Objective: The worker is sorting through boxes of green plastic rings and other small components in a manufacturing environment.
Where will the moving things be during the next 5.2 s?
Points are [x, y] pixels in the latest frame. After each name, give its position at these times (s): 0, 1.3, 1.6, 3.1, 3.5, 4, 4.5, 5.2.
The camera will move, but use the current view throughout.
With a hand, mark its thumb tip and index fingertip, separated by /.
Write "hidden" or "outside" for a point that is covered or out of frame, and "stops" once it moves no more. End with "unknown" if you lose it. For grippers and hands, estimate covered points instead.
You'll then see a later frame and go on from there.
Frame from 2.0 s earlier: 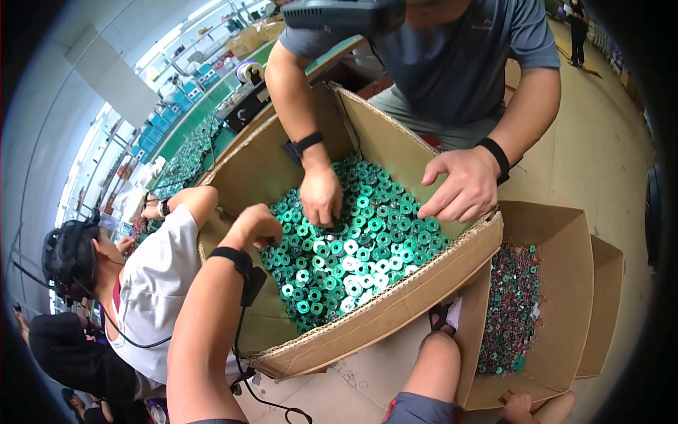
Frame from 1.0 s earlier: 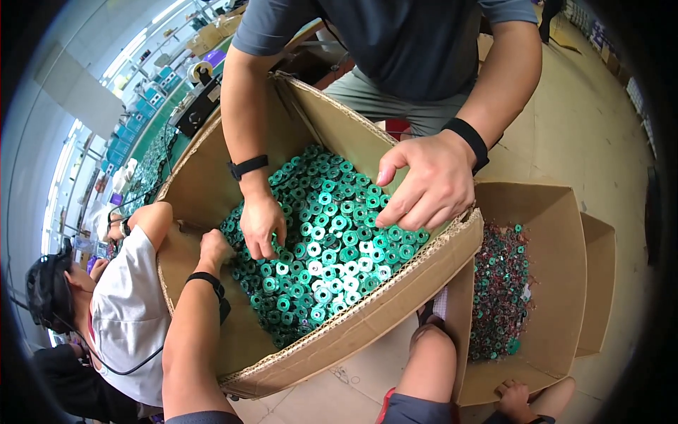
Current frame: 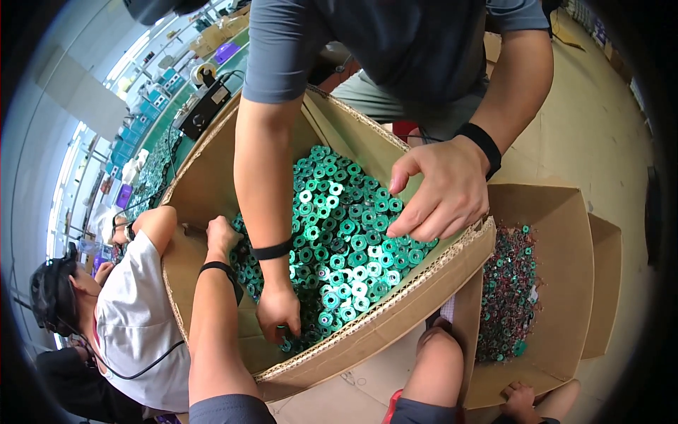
cardboard box of mixed green rings and red wires: [521, 295] [521, 295] [521, 295] hidden [502, 278] [515, 292] stops
left hand: [240, 228]/[228, 229] [478, 360]/[471, 348] [439, 293]/[420, 287] [512, 247]/[508, 240] [442, 262]/[438, 262] [464, 275]/[453, 274] [482, 273]/[473, 273] [475, 273]/[465, 271]
right hand: [502, 404]/[505, 395] [587, 383]/[566, 405] unknown

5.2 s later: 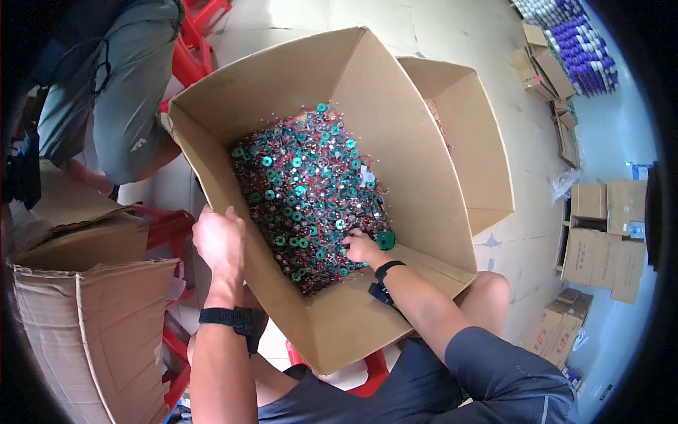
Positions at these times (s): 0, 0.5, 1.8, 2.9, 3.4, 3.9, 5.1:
cardboard box of mixed green rings and red wires: [321, 199] [324, 198] [354, 226] stops
green ring-shaped board with wire: hidden [352, 248] [412, 398] outside outside outside outside
left hand: [232, 209]/[221, 212] [210, 219]/[201, 222] [398, 390]/[403, 373] outside outside outside outside
right hand: [348, 251]/[345, 242] [351, 241]/[353, 242] [469, 382]/[464, 382] outside/[405, 423] outside outside outside

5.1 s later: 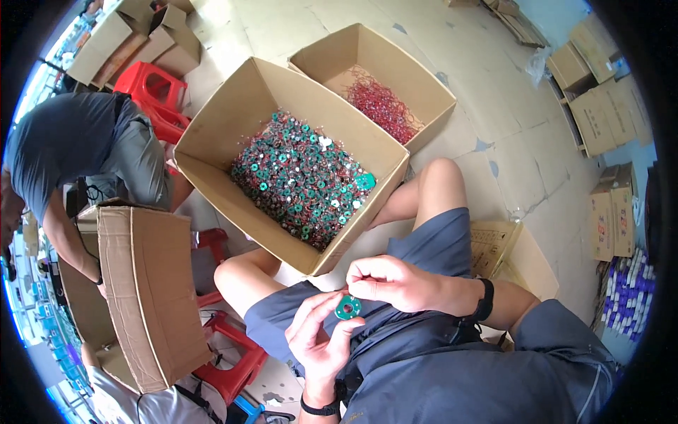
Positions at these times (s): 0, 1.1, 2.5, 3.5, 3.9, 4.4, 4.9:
green ring-shaped board with wire: [347, 307] [356, 297] [359, 298] [361, 299] [370, 308] [359, 294] [356, 275]
left hand: [364, 316]/[341, 294] [365, 301]/[348, 283] [373, 308]/[357, 286] [373, 313]/[361, 289] [381, 320]/[367, 294] [370, 303]/[357, 281] [360, 282]/[349, 266]
right hand: [352, 299]/[360, 296] [358, 289]/[366, 288] [365, 290]/[369, 288] [367, 294]/[374, 291] [376, 296]/[383, 294] [366, 281]/[371, 284] [364, 256]/[371, 260]

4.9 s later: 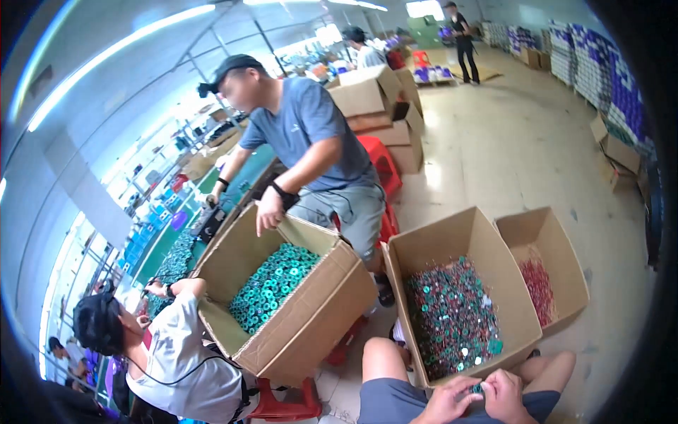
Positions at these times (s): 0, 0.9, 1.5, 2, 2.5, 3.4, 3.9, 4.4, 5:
green ring-shaped board with wire: [477, 390] [475, 388] [476, 391] [470, 387] [472, 391] [458, 391] [436, 402] [415, 388] hidden
left hand: [479, 394]/[479, 381] [471, 397]/[472, 382] [472, 398]/[473, 384] [468, 394]/[472, 379] [476, 396]/[474, 383] [464, 397]/[457, 382] [450, 407]/[446, 393] [417, 392]/[412, 379] [258, 265]/[257, 268]
right hand: [488, 381]/[489, 386] [482, 378]/[484, 383] [485, 381]/[484, 385] [480, 380]/[483, 382] [480, 382]/[481, 385] [508, 355]/[510, 362] [553, 269]/[542, 277] [452, 387]/[459, 374] [465, 380]/[467, 376]

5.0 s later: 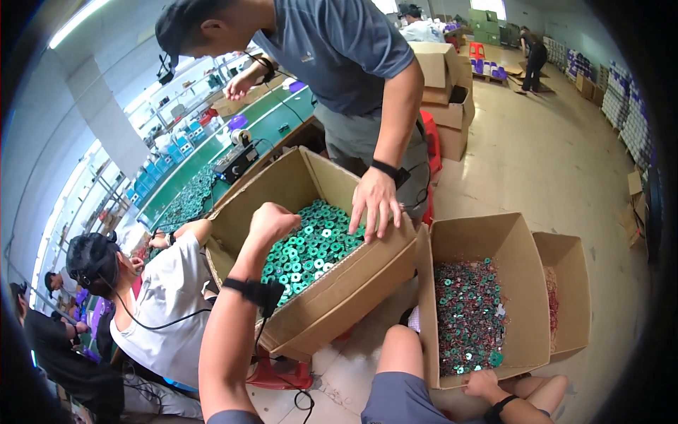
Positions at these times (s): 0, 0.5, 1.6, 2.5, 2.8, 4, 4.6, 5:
green ring-shaped board with wire: hidden hidden hidden hidden hidden hidden [489, 344] [494, 405]
left hand: [294, 223]/[291, 225] [303, 250]/[299, 245] [276, 286]/[270, 286] [271, 293]/[266, 290] [293, 254]/[290, 256] [425, 312]/[418, 304] [442, 312]/[439, 288] [492, 412]/[502, 401]
right hand: [465, 390]/[467, 386] [466, 402]/[466, 393] [468, 400]/[469, 391] [469, 400]/[469, 394] [471, 396]/[475, 392] [447, 355]/[446, 358] [487, 344]/[483, 349] [517, 394]/[513, 389]

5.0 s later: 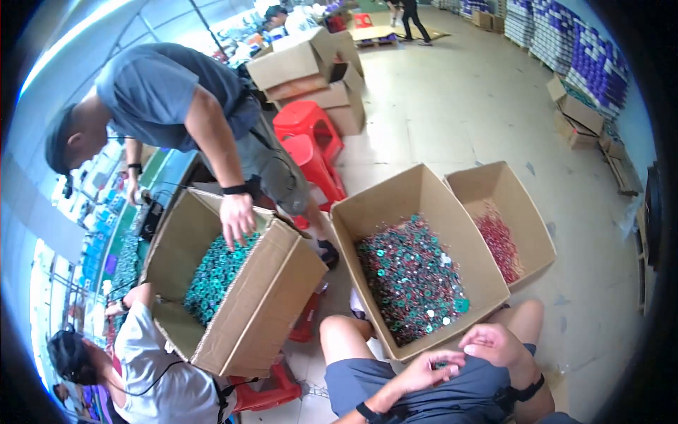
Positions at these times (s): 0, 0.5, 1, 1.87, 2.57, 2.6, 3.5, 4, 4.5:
green ring-shaped board with wire: [450, 364] [438, 374] [425, 374] [450, 367] [435, 355] [435, 354] [430, 350] [465, 360] [466, 355]
left hand: [455, 369]/[463, 355] [442, 378]/[438, 359] [433, 381]/[423, 356] [449, 375]/[439, 350] [433, 369]/[425, 355] [433, 369]/[426, 357] [436, 360]/[424, 347] [467, 367]/[456, 359] [470, 358]/[452, 359]
right hand: [467, 350]/[461, 346] [452, 367]/[448, 361] [435, 369]/[433, 367] [458, 360]/[461, 362] [443, 341]/[444, 341] [442, 341]/[443, 341] [445, 336]/[449, 336] [472, 350]/[476, 354] [476, 345]/[481, 348]

